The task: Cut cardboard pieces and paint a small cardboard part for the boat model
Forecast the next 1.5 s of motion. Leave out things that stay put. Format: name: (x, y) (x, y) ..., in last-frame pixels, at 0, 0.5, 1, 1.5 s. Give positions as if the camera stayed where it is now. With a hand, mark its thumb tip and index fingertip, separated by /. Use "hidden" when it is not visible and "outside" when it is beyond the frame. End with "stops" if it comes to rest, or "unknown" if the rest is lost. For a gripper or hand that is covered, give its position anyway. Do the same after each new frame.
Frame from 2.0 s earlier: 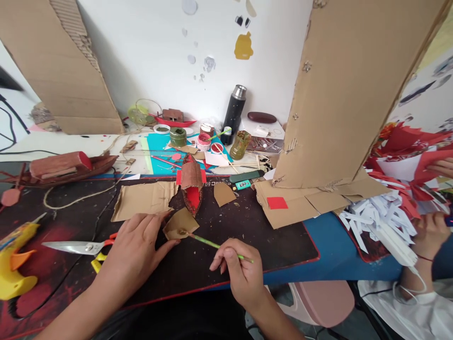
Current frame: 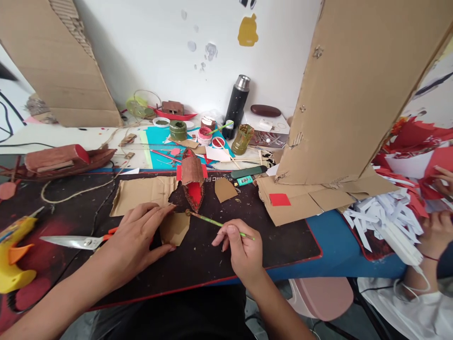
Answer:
green paintbrush: (220, 225) (222, 238) (222, 233) (221, 233)
right hand: (230, 223)/(217, 238) (233, 235)/(221, 254) (236, 229)/(223, 248) (233, 229)/(220, 245)

